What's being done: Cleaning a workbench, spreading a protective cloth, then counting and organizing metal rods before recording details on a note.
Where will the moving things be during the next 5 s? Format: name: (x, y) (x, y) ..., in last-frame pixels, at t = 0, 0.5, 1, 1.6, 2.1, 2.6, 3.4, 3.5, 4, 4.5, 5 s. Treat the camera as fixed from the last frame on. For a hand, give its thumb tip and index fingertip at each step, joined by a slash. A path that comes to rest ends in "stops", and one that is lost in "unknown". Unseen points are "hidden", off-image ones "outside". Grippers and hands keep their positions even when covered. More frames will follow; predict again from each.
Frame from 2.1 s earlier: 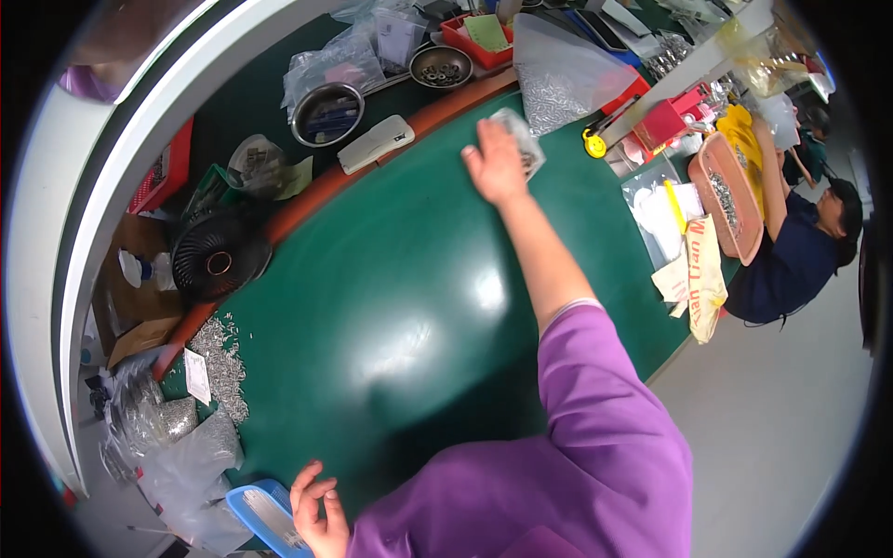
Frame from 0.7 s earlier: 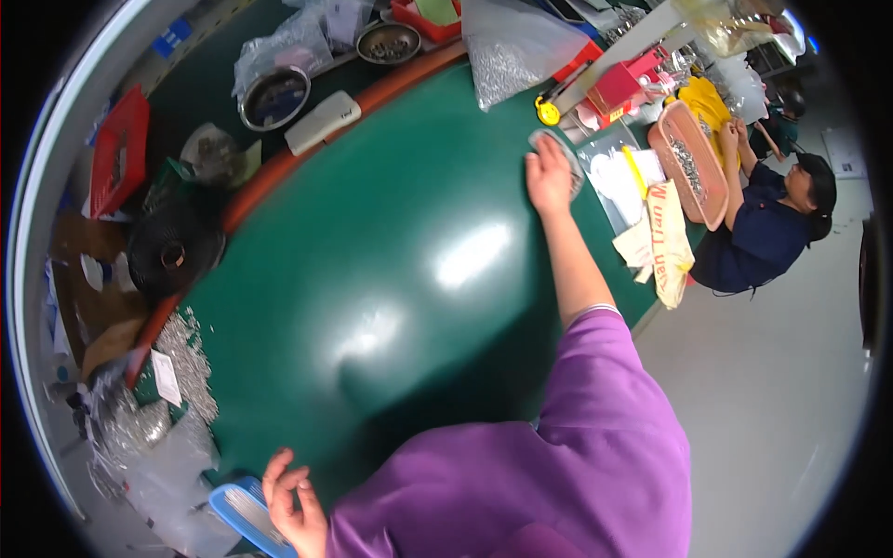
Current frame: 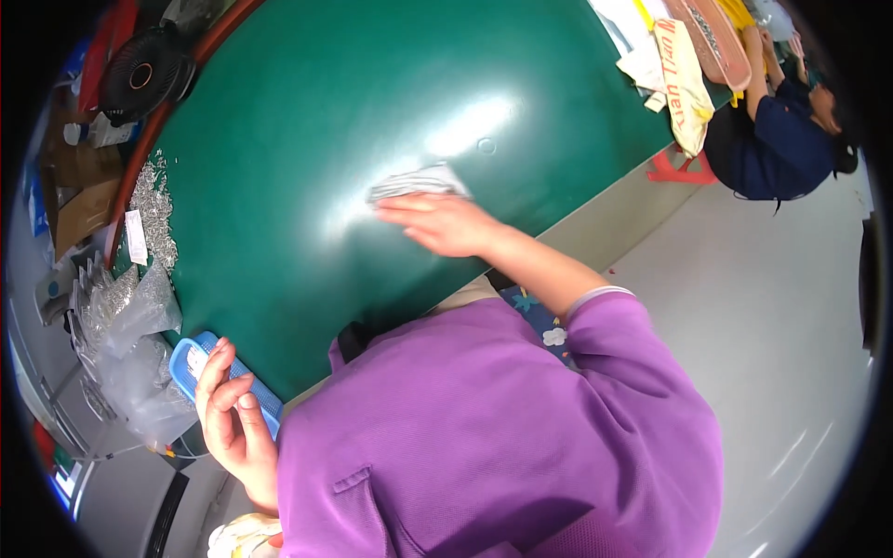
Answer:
grey and leopard-print rag: (419, 186) (352, 277) (399, 252) (319, 338) (319, 338) (319, 338) (454, 271) (454, 268) (451, 250) (293, 317) (284, 325)
white and yellow cloth with red hearts: (246, 537) outside (240, 551) (231, 539) (230, 537) (229, 535) (221, 533) (221, 532) (218, 532) (210, 526) (202, 515)
left hand: (243, 390)/(251, 386) (225, 466)/(229, 460) (223, 481)/(226, 476) (223, 479)/(224, 474) (217, 474)/(218, 469) (211, 471)/(210, 465) (207, 457)/(210, 450) (208, 455)/(211, 448) (215, 448)/(218, 445) (208, 432)/(211, 429) (204, 416)/(206, 412)
right hand: (420, 204)/(397, 184) (340, 311)/(322, 285) (356, 269)/(356, 240) (460, 266)/(459, 235) (458, 269)/(468, 220) (355, 289)/(344, 269) (463, 277)/(458, 246) (465, 274)/(461, 242) (424, 234)/(424, 227) (308, 304)/(304, 299) (286, 328)/(282, 328)

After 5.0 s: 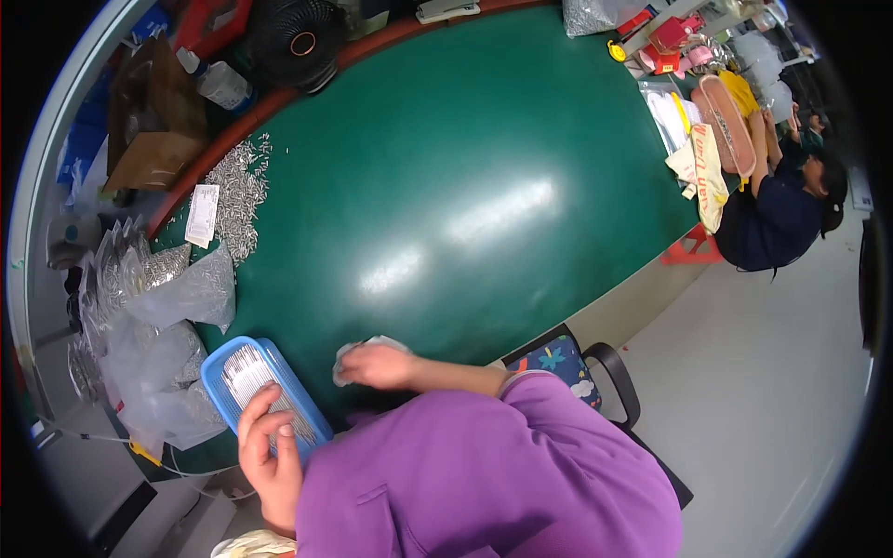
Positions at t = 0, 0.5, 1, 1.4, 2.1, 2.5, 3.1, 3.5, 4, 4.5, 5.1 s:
grey and leopard-print rag: (366, 352) (346, 298) (351, 169) (431, 74) (582, 84) (374, 161) (323, 125) (296, 190) (386, 355) (418, 350) (607, 150)
white and yellow cloth with red hearts: (255, 545) (257, 543) (277, 551) (281, 539) (260, 513) (244, 491) (283, 552) outside outside outside (378, 557)
left hand: (282, 427)/(286, 422) (279, 411)/(282, 407) (285, 411)/(290, 407) (299, 401)/(302, 395) (307, 339)/(311, 335) (319, 317)/(323, 305) (304, 378)/(304, 367) (301, 404)/(302, 393) (281, 435)/(285, 430) (274, 450)/(279, 445) (381, 396)/(388, 389)
right hand: (358, 358)/(352, 357) (350, 316)/(347, 314) (351, 201)/(349, 198) (407, 103)/(407, 99) (559, 86)/(558, 80) (370, 192)/(361, 188) (314, 155)/(297, 149) (297, 219)/(286, 218) (390, 372)/(395, 370) (412, 352)/(406, 349) (584, 144)/(584, 134)

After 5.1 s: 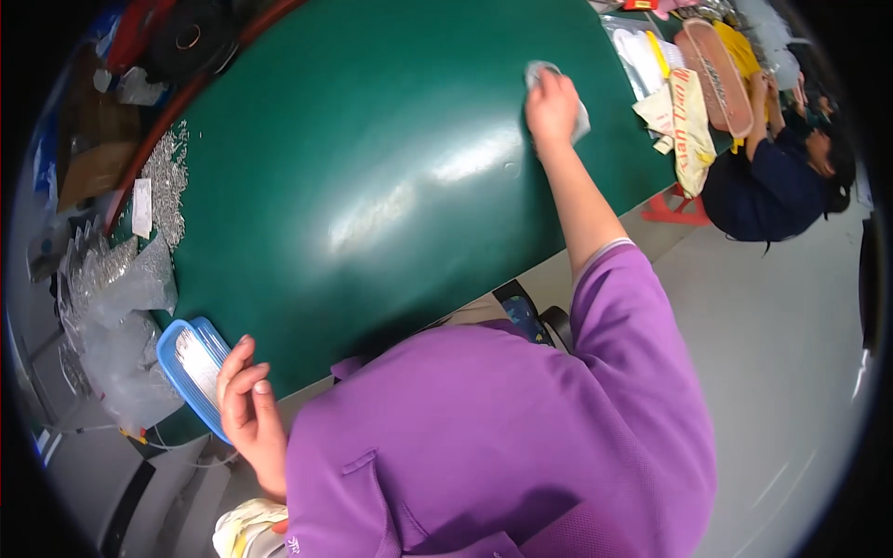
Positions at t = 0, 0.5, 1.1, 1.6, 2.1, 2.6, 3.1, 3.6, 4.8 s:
grey and leopard-print rag: (558, 95) (488, 137) (469, 328) (606, 226) (304, 242) (496, 13) (231, 266) outside (416, 310)
white and yellow cloth with red hearts: (251, 530) (338, 471) (421, 488) (404, 469) (382, 424) (350, 421) hidden hidden (360, 421)
left hand: (260, 380)/(265, 373) (361, 333)/(362, 323) (422, 391)/(424, 387) (389, 371)/(383, 368) (354, 340)/(332, 336) (372, 310)/(344, 293) (368, 313)/(341, 297) (360, 318)/(341, 308) (358, 309)/(318, 293)
right hand: (534, 89)/(534, 77) (499, 130)/(497, 125) (426, 258)/(414, 253) (570, 149)/(568, 144) (286, 249)/(277, 251) outside (234, 277)/(229, 280) outside (384, 316)/(378, 310)

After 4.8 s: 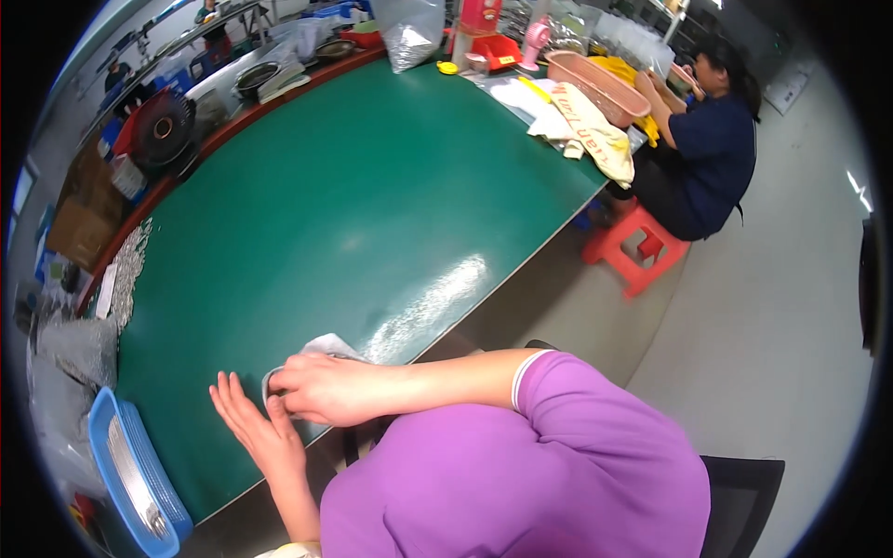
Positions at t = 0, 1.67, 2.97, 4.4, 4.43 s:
grey and leopard-print rag: (318, 363) (528, 171) (528, 171) hidden hidden
white and yellow cloth with red hearts: (290, 551) (258, 471) (243, 327) (581, 255) (589, 266)
left hand: (273, 396)/(231, 376) (233, 420)/(230, 378) unknown
right hand: (305, 408)/(298, 401) (270, 379)/(229, 363) outside (670, 51)/(640, 40) (676, 52)/(648, 43)

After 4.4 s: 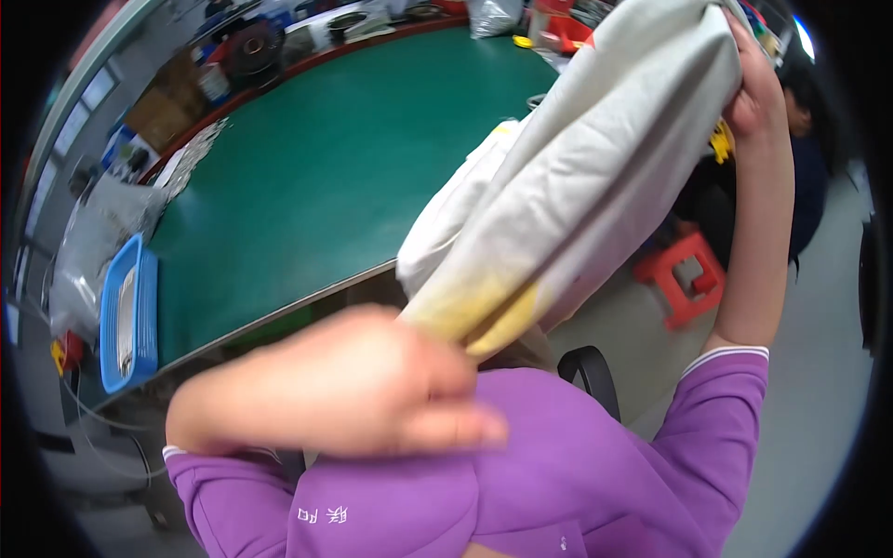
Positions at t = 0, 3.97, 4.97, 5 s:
white and yellow cloth with red hearts: (572, 188) (403, 188) (442, 206) (436, 210)
left hand: (469, 427)/(431, 412) (177, 129)/(173, 136) (249, 251)/(235, 222) (231, 263)/(216, 238)
right hand: (716, 18)/(687, 8) (519, 16)/(520, 14) (537, 113)/(528, 89) (562, 107)/(558, 85)

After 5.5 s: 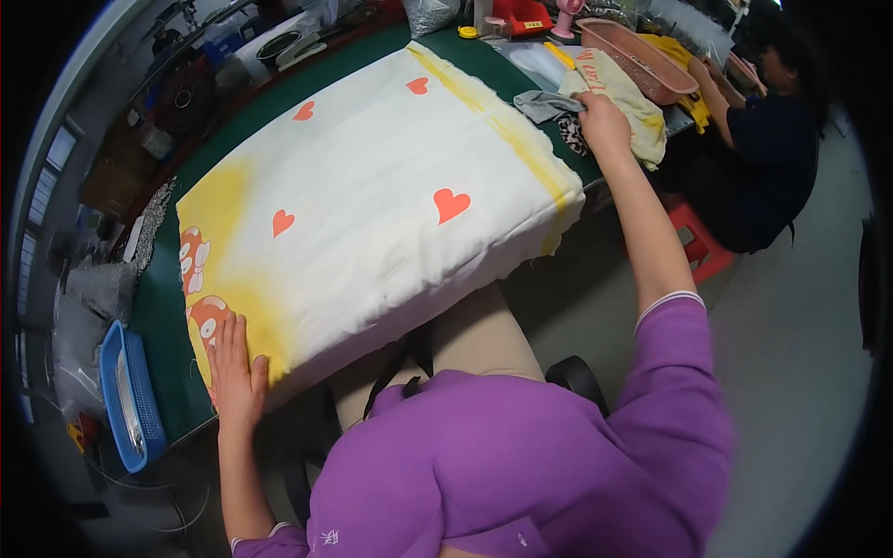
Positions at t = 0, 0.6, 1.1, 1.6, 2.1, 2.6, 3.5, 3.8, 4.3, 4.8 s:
white and yellow cloth with red hearts: (374, 223) (380, 227) (361, 206) (385, 241) (355, 225) (337, 222) (356, 225) (354, 222) (381, 205) (388, 210)
left hand: (259, 358)/(240, 317) (198, 350)/(203, 350) (167, 324)/(180, 307) (132, 381)/(145, 360) (207, 399)/(211, 405) (198, 241)/(193, 252) (186, 236)/(189, 237) (174, 240)/(180, 240) (298, 177)/(303, 173) (495, 256)/(519, 237)
right hand: (582, 112)/(579, 98) (548, 171)/(565, 172) (456, 132)/(466, 80) (571, 185)/(543, 150) (575, 203)/(562, 178) (427, 73)/(440, 66) (419, 129)/(417, 103) (461, 106)/(479, 84) (544, 179)/(558, 176) (527, 278)/(530, 257)

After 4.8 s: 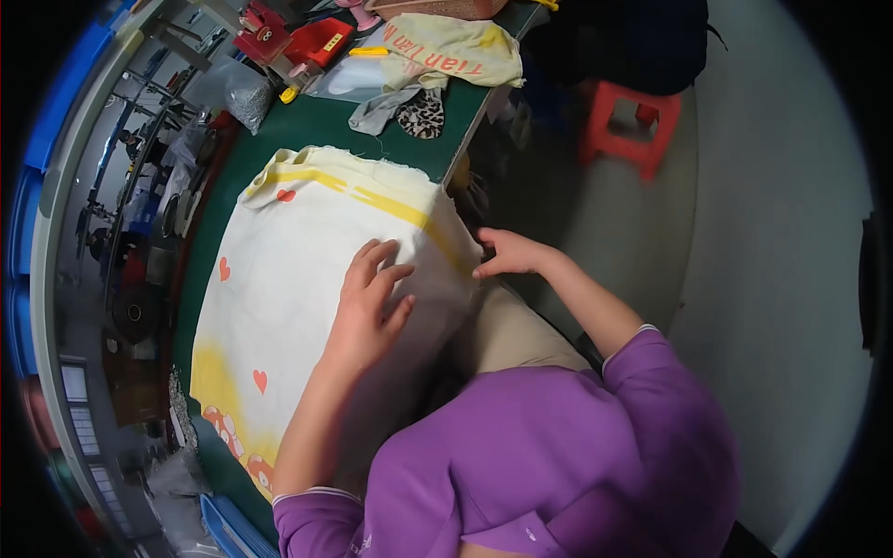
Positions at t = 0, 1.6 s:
white and yellow cloth with red hearts: (321, 300) (523, 294)
left hand: (403, 299)/(410, 271) (135, 226)/(139, 202)
right hand: (474, 274)/(471, 249) (823, 124)/(793, 94)

